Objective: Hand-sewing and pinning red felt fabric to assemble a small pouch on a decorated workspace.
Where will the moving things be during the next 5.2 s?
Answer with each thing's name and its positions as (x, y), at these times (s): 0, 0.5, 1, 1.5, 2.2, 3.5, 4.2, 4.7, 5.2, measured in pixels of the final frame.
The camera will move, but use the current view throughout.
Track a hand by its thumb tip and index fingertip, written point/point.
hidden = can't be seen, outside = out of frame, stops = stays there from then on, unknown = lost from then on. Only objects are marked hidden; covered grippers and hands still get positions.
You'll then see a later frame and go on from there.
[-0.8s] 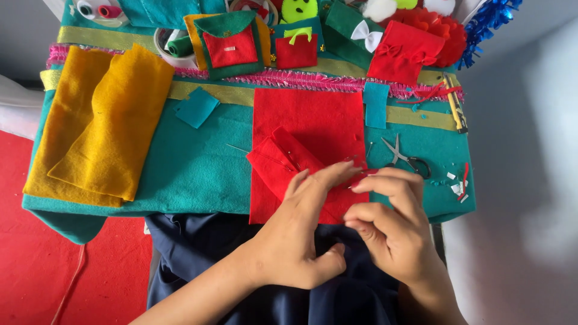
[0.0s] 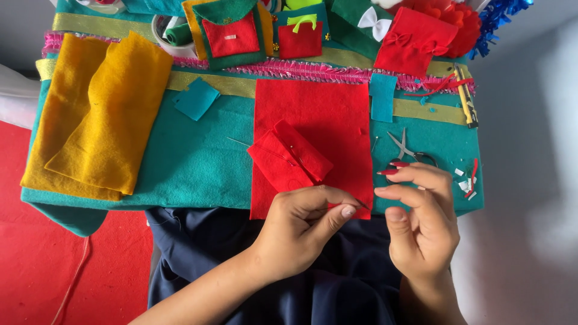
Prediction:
thin red sewing thread: (363, 204) (368, 204) (363, 211) (356, 213) (344, 215) (352, 219) (355, 228) (356, 224) (348, 224)
left hand: (352, 210)/(360, 208) (353, 208)/(350, 192) (360, 212)/(375, 205) (351, 214)/(348, 213) (341, 226)/(340, 228) (345, 238)/(350, 240) (347, 231)/(364, 212) (349, 225)/(368, 219) (343, 219)/(358, 219)
right hand: (395, 209)/(379, 190) (371, 204)/(370, 201) (364, 214)/(369, 213) (366, 219)/(364, 209) (352, 220)/(355, 207) (361, 216)/(352, 216) (358, 222)/(343, 219) (361, 225)/(346, 211) (348, 229)/(343, 213)

